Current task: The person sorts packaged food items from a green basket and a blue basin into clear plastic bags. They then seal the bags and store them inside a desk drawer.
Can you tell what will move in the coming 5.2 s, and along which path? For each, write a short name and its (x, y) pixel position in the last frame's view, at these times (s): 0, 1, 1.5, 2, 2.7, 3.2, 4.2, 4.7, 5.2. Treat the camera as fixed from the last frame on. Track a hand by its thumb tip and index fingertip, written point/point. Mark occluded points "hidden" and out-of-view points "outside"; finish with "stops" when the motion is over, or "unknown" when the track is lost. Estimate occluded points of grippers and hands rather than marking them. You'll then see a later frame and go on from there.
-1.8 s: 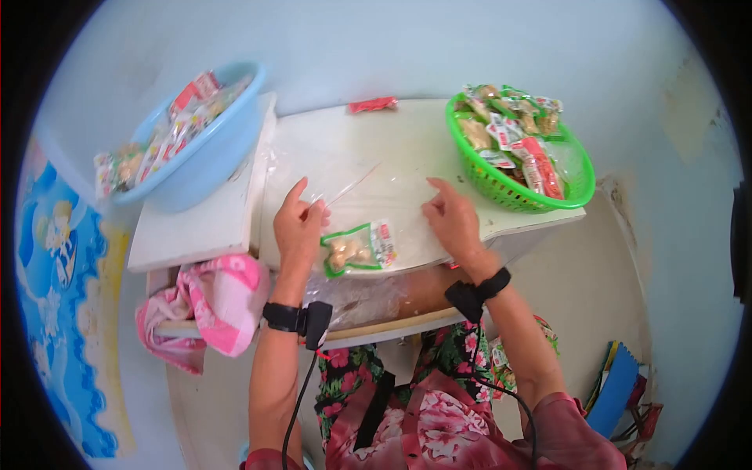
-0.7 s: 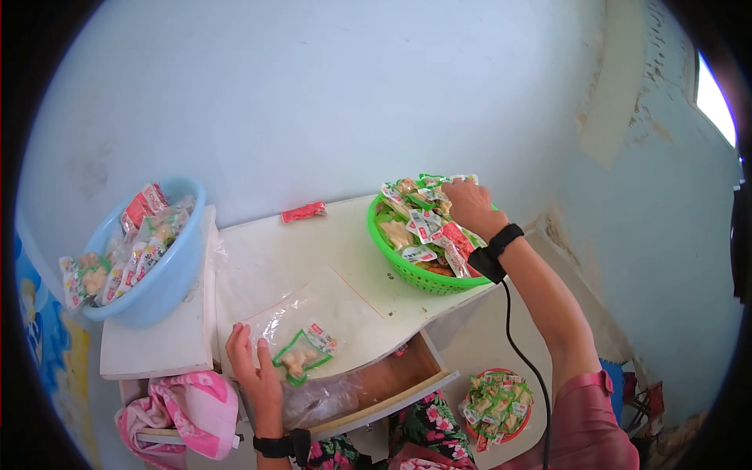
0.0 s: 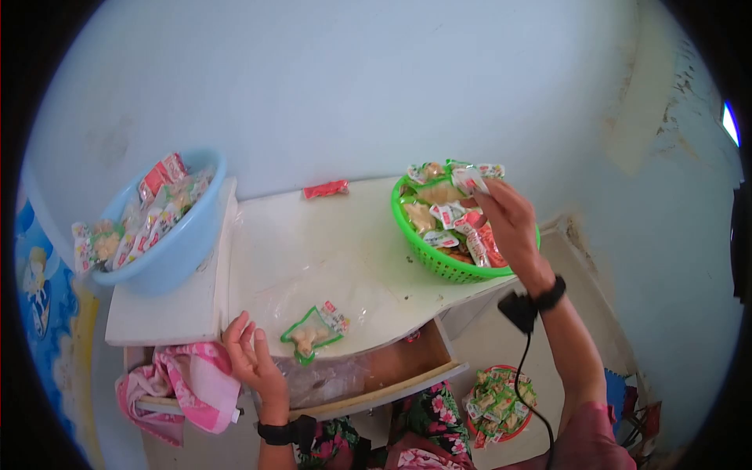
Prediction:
clear zip bag: (323, 303) (323, 303) (323, 303) (322, 299) (342, 324) (337, 319) stops
green-edged snack packet: (450, 188) (361, 371) (386, 344) (452, 345) (455, 336) (461, 331) (440, 319) (452, 324) (452, 322)
left hand: (258, 333)/(246, 316) (355, 377)/(357, 359) (395, 365)/(383, 338) (390, 285)/(363, 284) (401, 331)/(387, 330) (397, 334)/(388, 332) (406, 328)/(392, 309) (395, 332)/(389, 328) (399, 334)/(389, 330)
right hand: (480, 197)/(469, 181) (422, 360)/(417, 346) (409, 357)/(403, 351) (471, 358)/(465, 357) (475, 348)/(469, 347) (479, 345)/(472, 344) (456, 329)/(449, 332) (467, 334)/(461, 334) (470, 334)/(463, 336)

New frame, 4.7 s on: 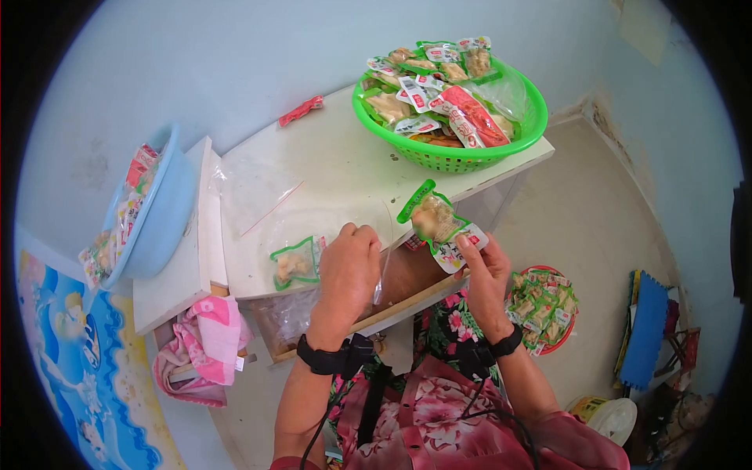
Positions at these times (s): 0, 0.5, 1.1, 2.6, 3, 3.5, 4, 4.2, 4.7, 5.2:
clear zip bag: (323, 244) (321, 244) (316, 244) (340, 231) (345, 230) (332, 236) (338, 231) (330, 224) stops
green-edged snack packet: (296, 262) (297, 261) (291, 265) (268, 284) (278, 276) (268, 281) (278, 266) (280, 261) (286, 244) (269, 259)
green-edged snack packet: (442, 226) (437, 225) (405, 242) (329, 219) (327, 222) (310, 228) (319, 221) (301, 220) (292, 220) (295, 219)
left hand: (377, 245)/(371, 242) (381, 247)/(369, 244) (378, 234)/(374, 231) (375, 216)/(372, 207) (281, 269)/(237, 241) (280, 271)/(238, 221) (281, 256)/(264, 215) (318, 261)/(310, 231) (313, 258)/(306, 227) (313, 260)/(303, 229)
right hand: (462, 237)/(456, 238) (462, 238)/(455, 241) (422, 239)/(418, 247) (345, 219)/(344, 208) (328, 219)/(327, 205) (311, 228)/(311, 202) (341, 226)/(329, 203) (339, 225)/(325, 203) (388, 173)/(380, 168) (447, 73)/(441, 68)

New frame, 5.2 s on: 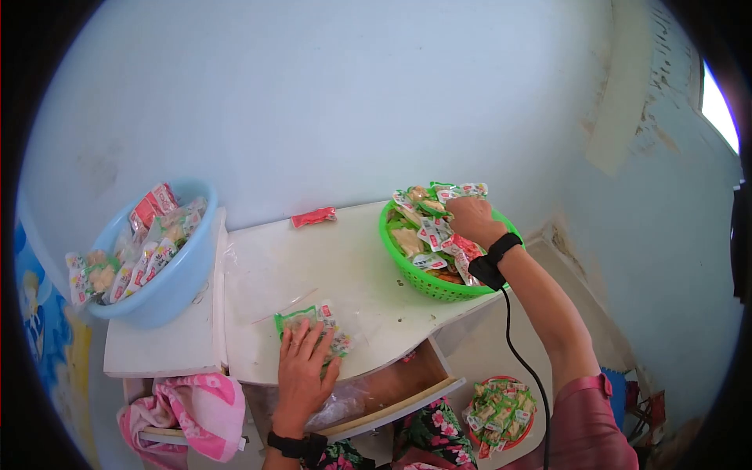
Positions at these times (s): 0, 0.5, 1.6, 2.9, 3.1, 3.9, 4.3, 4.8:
green-edged snack packet: (335, 344) (335, 344) (335, 344) (335, 344) (335, 344) (335, 344) (335, 344) (333, 364)
green-edged snack packet: hidden hidden (468, 203) (365, 382) (357, 391) (426, 369) (447, 370) (445, 344)
left hand: (336, 361)/(331, 333) (337, 361)/(328, 330) (332, 362)/(311, 323) (348, 388)/(370, 366) (368, 399)/(373, 379) (378, 364)/(362, 341) (390, 317)/(379, 314) (389, 336)/(379, 335)
right hand: (457, 218)/(451, 212) (457, 204)/(457, 206) (456, 209)/(464, 210) (405, 396)/(389, 387) (401, 425)/(389, 418) (447, 369)/(443, 372) (468, 373)/(462, 374) (465, 350)/(462, 352)

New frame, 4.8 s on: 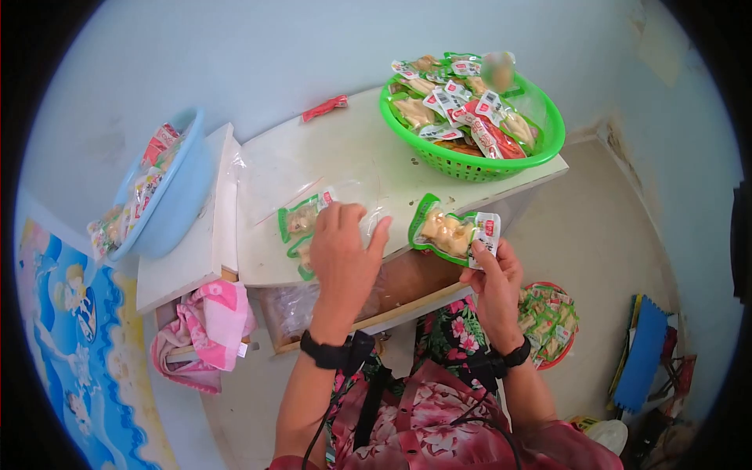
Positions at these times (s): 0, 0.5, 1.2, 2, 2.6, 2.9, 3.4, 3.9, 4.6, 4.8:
clear zip bag: (335, 217) (334, 225) (322, 239) (329, 249) (314, 251) (319, 246) (322, 234) (310, 231) stops
green-edged snack packet: (302, 255) (307, 253) (293, 264) (292, 267) hidden hidden hidden hidden hidden hidden
green-edged snack packet: (454, 233) (451, 233) (322, 242) (270, 275) (238, 278) (267, 261) (281, 245) (261, 247) stops
green-edged snack packet: hidden hidden hidden hidden hidden hidden hidden hidden (471, 61) (454, 26)
left hand: (379, 220)/(365, 219) (379, 235)/(375, 235) (388, 243)/(384, 242) (290, 268)/(258, 247) (318, 269)/(272, 233) (329, 282)/(302, 238) (329, 273)/(306, 236) (329, 273)/(303, 238) (330, 273)/(303, 238) (333, 274)/(298, 230)
right hand: (479, 242)/(476, 245) (475, 242)/(469, 243) (393, 228)/(391, 235) (342, 251)/(342, 248) (321, 259)/(322, 261) (336, 241)/(340, 249) (454, 139)/(449, 148) (481, 77)/(493, 77) (471, 63)/(484, 65) (470, 34)/(465, 43)

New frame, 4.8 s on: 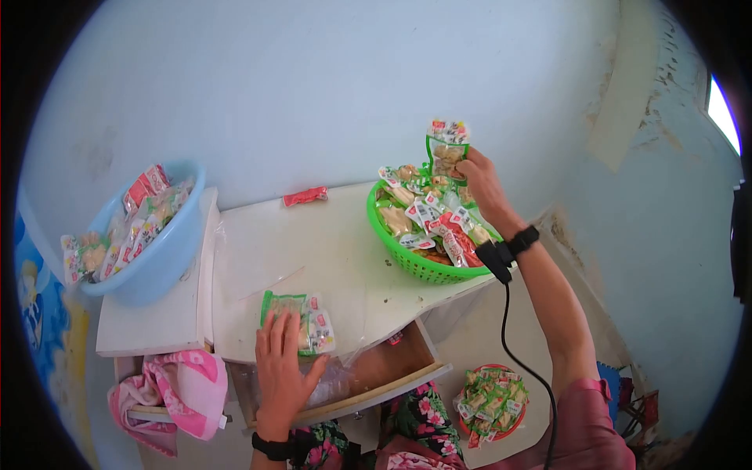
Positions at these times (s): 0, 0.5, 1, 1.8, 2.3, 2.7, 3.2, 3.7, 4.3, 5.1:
clear zip bag: (313, 320) (313, 320) (313, 320) (319, 319) (311, 320) (305, 320) (307, 315) (316, 316) (322, 313) (293, 293)
green-edged snack packet: (305, 333) (305, 333) (305, 333) (302, 339) (296, 343) (271, 345) (259, 346) (291, 338) (302, 334) (283, 329)
green-edged snack packet: (448, 150) (372, 365) (350, 332) (415, 320) (375, 312) (323, 305) (303, 303) (294, 304) (303, 303) (274, 298)
left hand: (322, 358)/(294, 316) (334, 366)/(305, 327) (347, 349)/(317, 316) (363, 336)/(350, 327) (358, 316)/(356, 316) (369, 310)/(363, 312) (338, 326)/(327, 309) (282, 344)/(263, 302) (307, 348)/(295, 322) (317, 347)/(281, 316)
right hand: (459, 160)/(453, 166) (392, 359)/(362, 341) (423, 340)/(408, 318) (434, 318)/(428, 316) (392, 300)/(386, 303) (357, 301)/(354, 297) (337, 312)/(335, 294) (317, 296)/(323, 280) (374, 285)/(371, 285) (311, 267)/(298, 224)

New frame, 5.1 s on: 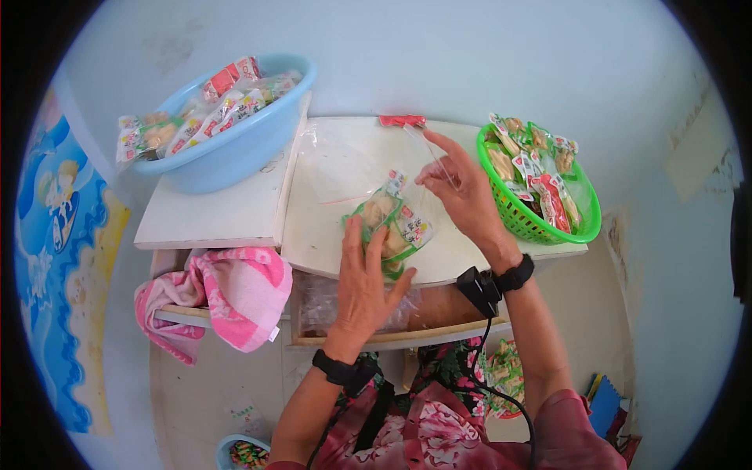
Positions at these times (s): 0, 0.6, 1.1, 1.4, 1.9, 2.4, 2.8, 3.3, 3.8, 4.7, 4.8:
clear zip bag: (397, 206) (405, 200) (396, 205) (382, 201) (375, 210) (416, 214) (417, 213) (418, 214) (426, 208) stops
green-edged snack packet: (402, 236) (427, 224) (416, 223) (396, 216) (391, 223) (436, 229) (433, 227) (438, 229) (446, 228) stops
green-edged snack packet: (378, 206) (386, 217) (383, 233) (366, 226) (355, 230) (394, 232) (391, 230) (396, 233) (401, 234) stops
left hand: (404, 269)/(380, 227) (405, 242)/(353, 176) (379, 242)/(376, 213) (369, 234)/(363, 217) (346, 238)/(344, 216) (406, 245)/(391, 202) (407, 240)/(396, 199) (392, 195)/(390, 192) (379, 162)/(387, 161) (376, 170)/(380, 165) (377, 170)/(379, 166)
right hand: (430, 182)/(427, 135) (441, 182)/(417, 146) (433, 242)/(466, 181) (398, 261)/(434, 198) (401, 255)/(421, 213) (430, 248)/(443, 191) (432, 241)/(437, 198) (451, 199)/(442, 191) (486, 170)/(478, 172) (496, 159)/(486, 163) (494, 163)/(486, 162)

